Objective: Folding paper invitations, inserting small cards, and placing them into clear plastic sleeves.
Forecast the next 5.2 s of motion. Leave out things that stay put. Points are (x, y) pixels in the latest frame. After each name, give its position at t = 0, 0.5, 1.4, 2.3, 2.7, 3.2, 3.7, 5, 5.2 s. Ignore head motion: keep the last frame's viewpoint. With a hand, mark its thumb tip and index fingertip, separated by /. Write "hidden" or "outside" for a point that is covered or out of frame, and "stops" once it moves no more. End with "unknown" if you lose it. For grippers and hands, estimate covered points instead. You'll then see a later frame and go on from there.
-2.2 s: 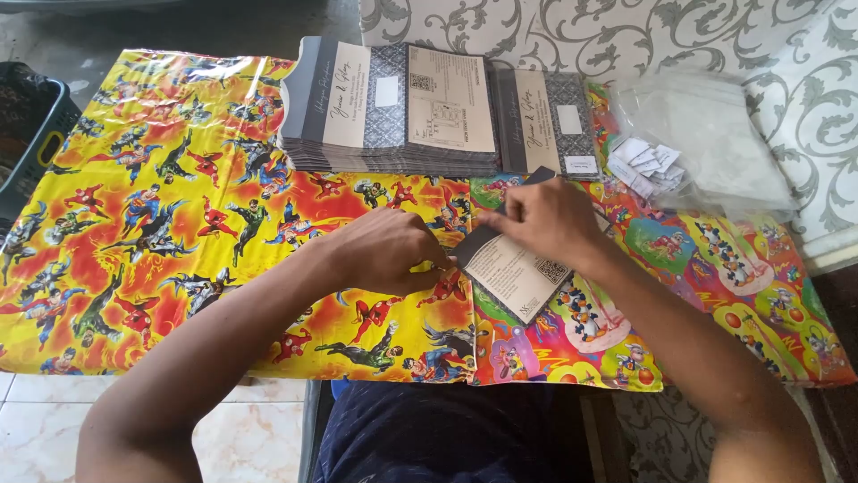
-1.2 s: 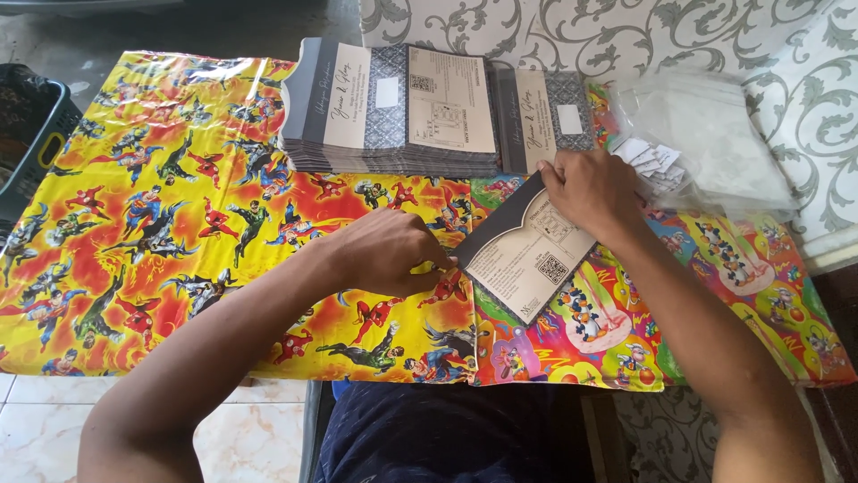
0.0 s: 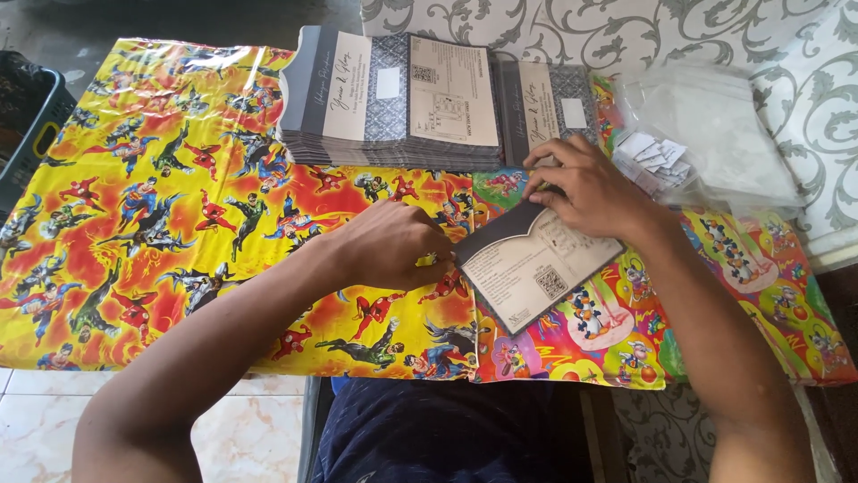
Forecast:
navy and cream folded invitation: (536, 258) (533, 257) (531, 250) (517, 185) (507, 209) (510, 215) stops
left hand: (452, 267)/(451, 264) (461, 259)/(439, 259) (459, 242)/(453, 231) (468, 231)/(466, 240) (481, 283)/(475, 275) (465, 254)/(474, 249) (466, 259)/(474, 228) stops
right hand: (531, 198)/(531, 194) (533, 215)/(543, 211) (538, 204)/(542, 197) (574, 146)/(575, 165) (588, 211)/(564, 199) (499, 262)/(534, 242) (471, 285)/(515, 256) (589, 209)/(600, 204) (575, 222)/(591, 217)

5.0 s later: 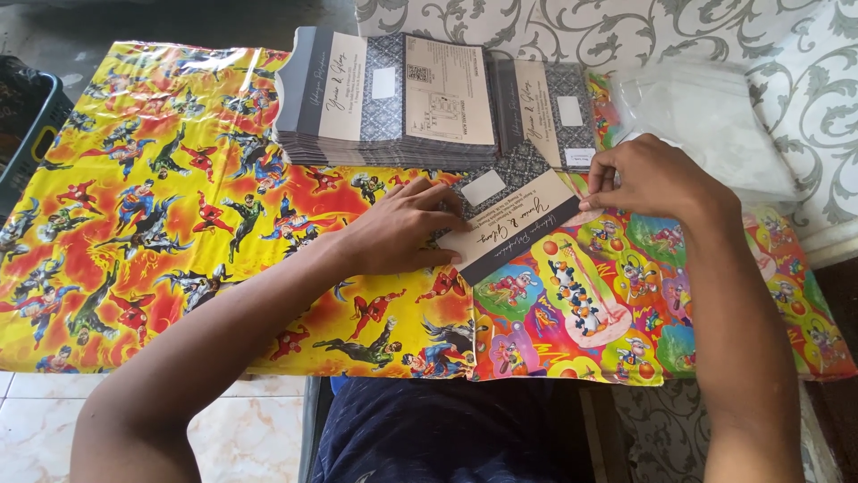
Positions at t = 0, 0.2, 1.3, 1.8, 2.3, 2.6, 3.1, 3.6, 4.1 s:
navy and cream folded invitation: (511, 211) (510, 211) (508, 212) (510, 210) (511, 214) (542, 247) (548, 253) stops
left hand: (461, 260)/(470, 229) (461, 259)/(472, 228) (460, 257)/(468, 232) (461, 259)/(471, 230) (465, 263)/(470, 237) (474, 264)/(478, 250) (464, 275)/(468, 265) stops
right hand: (586, 206)/(597, 201) (572, 220)/(588, 215) (505, 257)/(540, 241) (591, 197)/(609, 194) (551, 224)/(562, 218) (536, 246)/(565, 226) (486, 237)/(526, 244) (465, 246)/(511, 255) (521, 207)/(561, 227)

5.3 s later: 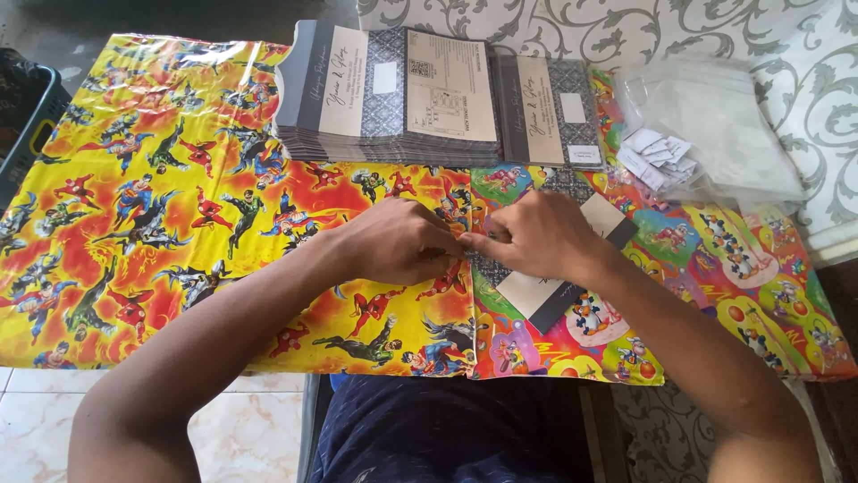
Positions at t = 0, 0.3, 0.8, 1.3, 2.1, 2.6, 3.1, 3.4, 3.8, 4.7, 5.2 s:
navy and cream folded invitation: (551, 250) (552, 251) (552, 251) (551, 250) (540, 222) (524, 189) (517, 183) (520, 171) (540, 182) (542, 211) (520, 213)
left hand: (455, 260)/(463, 256) (454, 259)/(463, 258) (456, 258)/(463, 256) (470, 267)/(460, 262) (461, 228)/(457, 225) (458, 227)/(460, 195) (439, 164)/(440, 159) (431, 155)/(418, 151) (461, 194)/(456, 198) (473, 192)/(474, 202) (451, 176)/(454, 186)
right hand: (460, 237)/(518, 252) (461, 246)/(516, 250) (510, 195)/(565, 211) (543, 201)/(569, 206) (558, 253)/(529, 202) (520, 197)/(517, 193) (562, 135)/(566, 114) (608, 96)/(612, 86) (583, 110)/(601, 86) (477, 168)/(496, 183) (503, 148)/(518, 163)

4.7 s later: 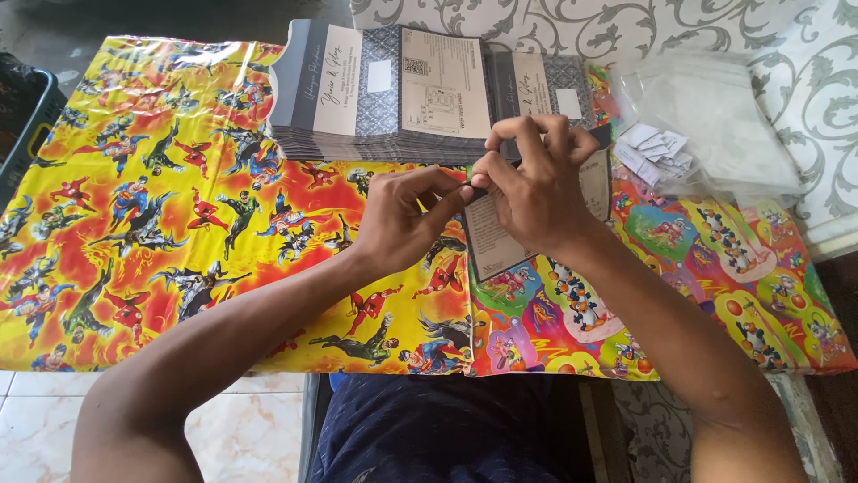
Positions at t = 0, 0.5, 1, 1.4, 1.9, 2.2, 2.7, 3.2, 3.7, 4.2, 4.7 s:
navy and cream folded invitation: (536, 207) (515, 209) (455, 183) (464, 150) (494, 160) (486, 163) (483, 156) (463, 144) (439, 128) (413, 93) (419, 155)
left hand: (467, 188)/(469, 198) (445, 172)/(449, 182) (380, 113)/(389, 130) (384, 102)/(380, 104) (427, 108)/(432, 77) (426, 115)/(428, 117) (411, 101)/(411, 114) (381, 81)/(384, 88) (341, 58)/(348, 70) (309, 54)/(318, 48) (459, 243)/(449, 246)
right hand: (471, 165)/(491, 180) (498, 144)/(513, 159) (533, 133)/(549, 146) (590, 98)/(588, 96) (432, 131)/(448, 119) (434, 132)/(439, 121) (451, 148)/(463, 118) (477, 134)/(491, 123) (520, 107)/(528, 102) (515, 45)/(516, 38) (481, 94)/(457, 81)

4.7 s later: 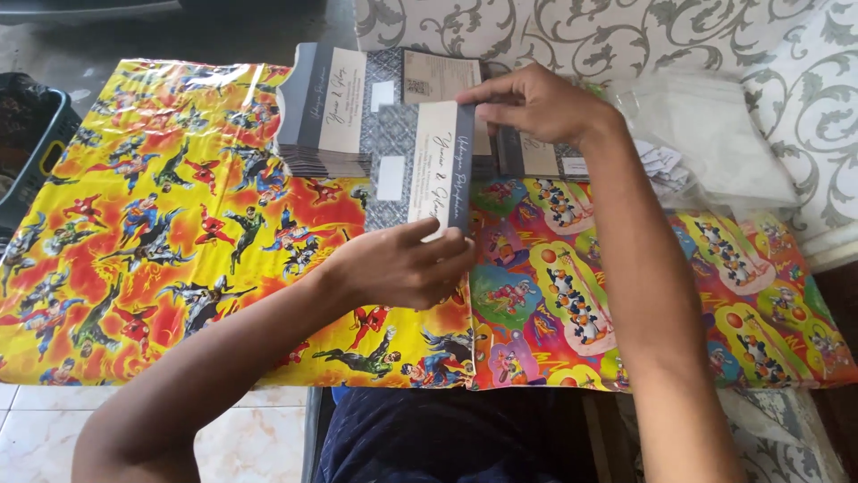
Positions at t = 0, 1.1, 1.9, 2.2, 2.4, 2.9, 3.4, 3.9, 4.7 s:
clear plastic sleeve: hidden hidden (724, 132) (753, 112) (798, 60) (676, 71) (591, 112) (509, 183) (467, 192)
left hand: (460, 257)/(450, 260) (452, 261)/(470, 234) (429, 228)/(449, 198) (431, 230)/(452, 202) (432, 225)/(447, 208) (436, 217)/(447, 188) (434, 195)/(427, 155) (426, 179)/(423, 155) (405, 155)/(404, 158)
right hand: (481, 113)/(457, 102) (712, 122)/(716, 101) (762, 134)/(768, 129) (782, 98)/(795, 68) (848, 50)/(838, 24) outside (638, 39)/(623, 19) (480, 128)/(464, 115) (499, 155)/(489, 154)

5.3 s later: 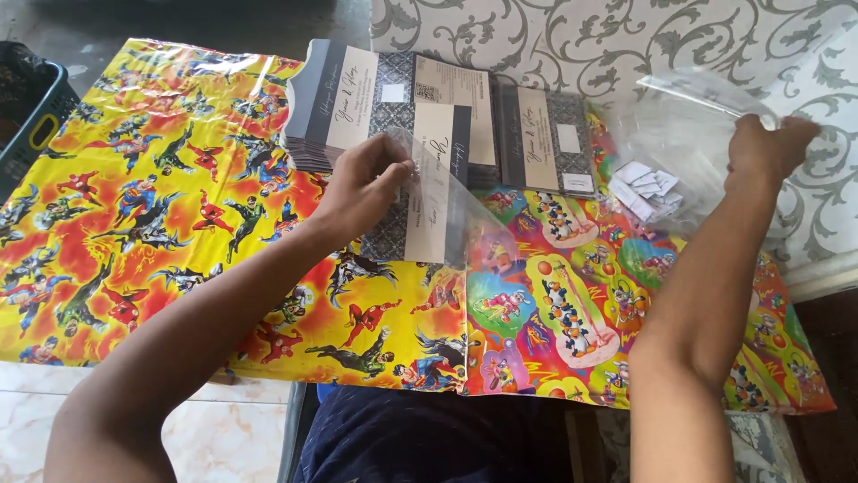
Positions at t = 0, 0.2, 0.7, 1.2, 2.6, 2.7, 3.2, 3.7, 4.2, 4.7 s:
clear plastic sleeve: (449, 204) (442, 204) (468, 203) (472, 171) (475, 182) (476, 182) (466, 172) (465, 179) (464, 157) (449, 136)
left hand: (411, 163)/(407, 174) (411, 157)/(400, 166) (424, 162)/(409, 156) (424, 163)/(416, 149) (430, 176)/(439, 144) (430, 177)/(436, 151) (425, 173)/(425, 147) (428, 177)/(427, 152) (457, 148)/(439, 137) (475, 128)/(462, 123)
right hand: (754, 122)/(784, 120) (756, 70)/(772, 50) (443, 162)/(421, 105) (496, 159)/(484, 102) (466, 148)/(459, 139) (469, 143)/(464, 140) (500, 118)/(499, 119) (461, 155)/(461, 139) (469, 143)/(471, 143) (500, 126)/(498, 119)

